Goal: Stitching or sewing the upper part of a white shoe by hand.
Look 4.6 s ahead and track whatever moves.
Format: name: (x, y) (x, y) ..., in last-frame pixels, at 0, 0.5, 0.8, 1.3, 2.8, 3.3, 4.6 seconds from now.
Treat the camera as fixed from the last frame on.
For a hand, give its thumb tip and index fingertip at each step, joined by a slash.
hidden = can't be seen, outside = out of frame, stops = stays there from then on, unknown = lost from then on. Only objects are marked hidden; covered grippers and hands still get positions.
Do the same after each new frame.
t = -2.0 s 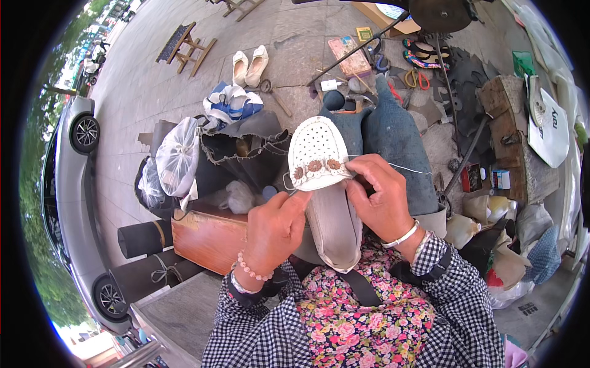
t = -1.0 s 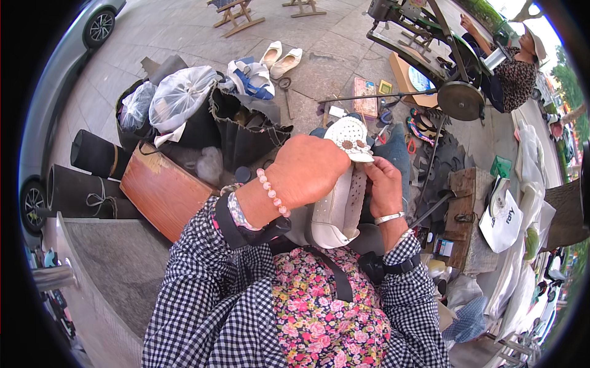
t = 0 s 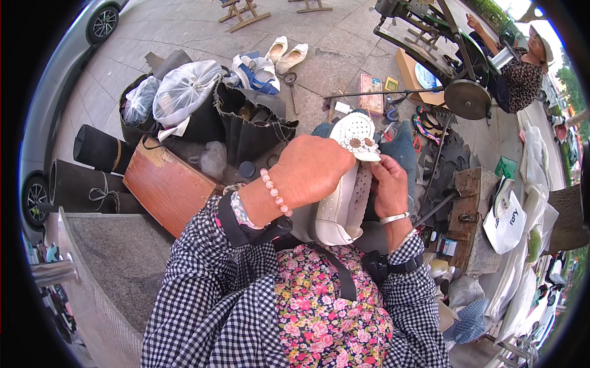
white perforated shoe with brown flowers: (348, 175) (335, 176) (329, 178) (328, 180) (324, 179) (325, 178) (327, 188)
left hand: (331, 169)/(338, 164) (311, 179)/(326, 172) (305, 186)/(321, 178) (303, 188)/(316, 181) (296, 184)/(308, 179) (292, 189)/(306, 180) (306, 183)/(316, 175)
right hand: (372, 160)/(368, 156) (364, 169)/(357, 164) (351, 178)/(352, 169) (352, 180)/(353, 174) (344, 188)/(356, 174) (352, 182)/(357, 170) (339, 170)/(334, 171)

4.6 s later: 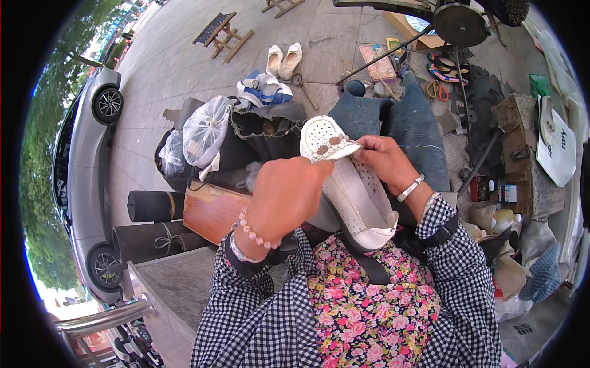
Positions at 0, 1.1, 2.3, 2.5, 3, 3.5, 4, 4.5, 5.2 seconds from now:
white perforated shoe with brown flowers: (343, 175) (345, 174) (331, 189) (330, 186) (328, 191) (328, 190) (329, 188) stops
left hand: (315, 177)/(324, 166) (321, 188)/(331, 173) (309, 202)/(317, 193) (311, 198)/(319, 191) (309, 199)/(315, 193) (309, 199)/(315, 192) (310, 201)/(316, 193) stops
right hand: (352, 152)/(349, 155) (359, 161)/(363, 161) (351, 183)/(347, 171) (351, 179)/(346, 167) (346, 190)/(343, 177) (348, 189)/(347, 175) (346, 183)/(349, 165) (348, 181)/(350, 167) (347, 181)/(353, 172)

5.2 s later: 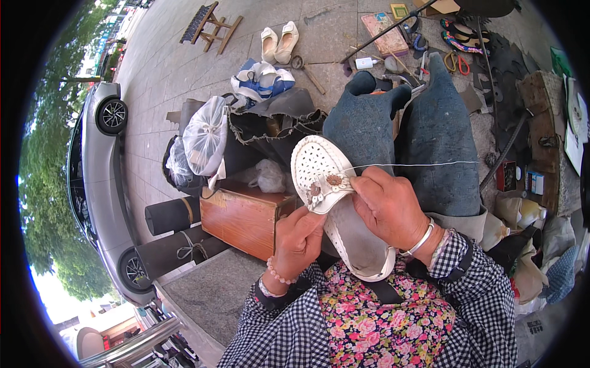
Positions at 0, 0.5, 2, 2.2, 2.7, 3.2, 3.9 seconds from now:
white perforated shoe with brown flowers: (337, 204) (341, 199) (367, 211) (369, 211) (370, 209) (368, 209) (373, 205)
white sewing thread: (413, 165) (413, 165) (448, 173) (442, 178) stops
left hand: (321, 220)/(327, 209) (312, 227)/(322, 211) (337, 233)/(330, 212) (338, 234)/(332, 214) (340, 230)/(331, 210) (348, 240)/(335, 212) (341, 236)/(331, 209)
right hand: (356, 199)/(361, 191) (361, 192)/(363, 183) (398, 197)/(398, 188) (386, 215)/(384, 201) (380, 221)/(372, 203) (388, 211)/(383, 200) outside

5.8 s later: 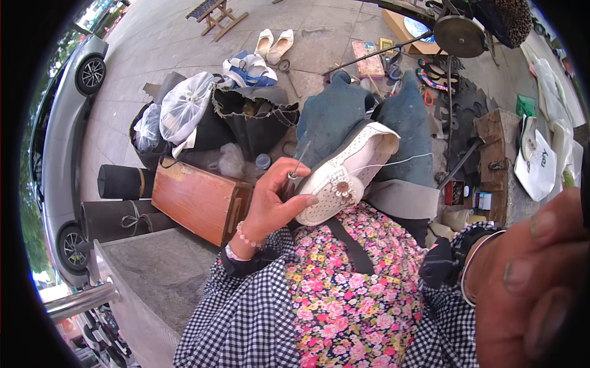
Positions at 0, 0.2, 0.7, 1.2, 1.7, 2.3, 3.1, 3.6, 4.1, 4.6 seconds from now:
metal stitching awl: (293, 175) (296, 171) (304, 172) (306, 173) (307, 172) (307, 173) (301, 172) (300, 172) (301, 171) (288, 161)
white sewing thread: (392, 163) (392, 163) (421, 156) (419, 158) (418, 156) (417, 154) (418, 154) (419, 154) (418, 153) (413, 153)
left hand: (313, 200)/(311, 173) (316, 198)/(308, 172) (320, 199)/(316, 172) (323, 200)/(316, 173) (324, 200)/(318, 173) (323, 199)/(319, 173) (315, 195)/(316, 172) (316, 195)/(314, 173) (316, 194)/(315, 172) (305, 179)/(304, 167)
right hand: (554, 253)/(545, 202) (412, 165)/(412, 139) (363, 182)/(365, 162) (366, 180)/(364, 171) (355, 173)/(359, 168) (350, 164)/(356, 160) (346, 163)/(356, 160) (343, 164)/(353, 158) (342, 162)/(353, 156) (331, 159)/(342, 156)

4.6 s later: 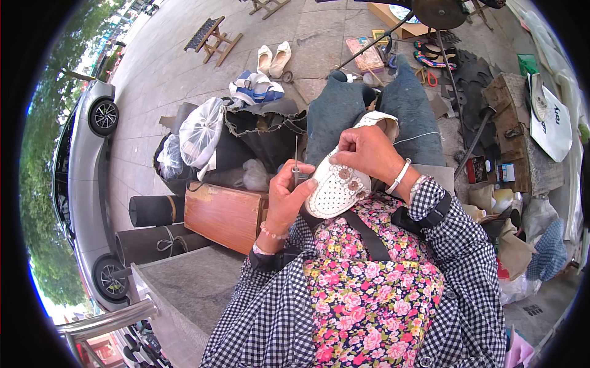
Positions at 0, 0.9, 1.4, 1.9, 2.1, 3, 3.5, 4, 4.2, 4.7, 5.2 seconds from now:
metal stitching awl: (296, 169) (300, 172) (307, 176) (317, 179) (317, 180) (318, 179) (304, 174) (310, 179) stops
white sewing thread: (415, 137) (414, 137) (358, 159) (407, 135) (405, 136) (407, 135) (365, 154) (363, 148) (362, 149) (362, 150) (365, 158)
left hand: (314, 183)/(312, 172) (318, 186)/(315, 173) (325, 192)/(321, 177) (331, 197)/(327, 180) (332, 198)/(328, 180) (332, 198)/(328, 179) (321, 190)/(315, 174) (323, 201)/(316, 170) stops
right hand: (336, 160)/(346, 155) (341, 160)/(350, 157) (362, 164)/(358, 157) (344, 171)/(341, 164) (343, 173)/(341, 166) (343, 169)/(346, 160) (374, 154)/(376, 147) (377, 143)/(378, 137) (377, 143)/(378, 137) (377, 144)/(380, 138) (377, 158)/(380, 153)

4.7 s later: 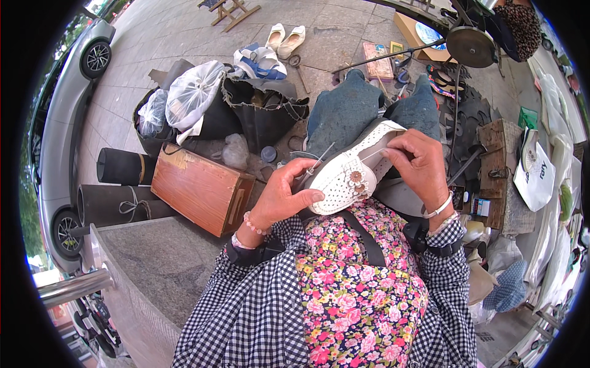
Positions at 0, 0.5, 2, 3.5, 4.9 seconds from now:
white perforated shoe with brown flowers: (355, 168) (357, 169) (356, 167) (353, 135) (367, 143)
metal stitching awl: (311, 170) (309, 169) (309, 166) (299, 98) (337, 128)
white sewing thread: (373, 155) (375, 163) (421, 171) (414, 146) (414, 146)
left hand: (321, 196)/(318, 165) (322, 192)/(318, 165) (321, 185)/(319, 164) (297, 81)/(323, 100) (349, 140)/(347, 135)
right hand: (389, 154)/(394, 148) (387, 167)/(391, 163) (364, 215)/(361, 206) (365, 172)/(367, 170) (361, 164)/(356, 154)

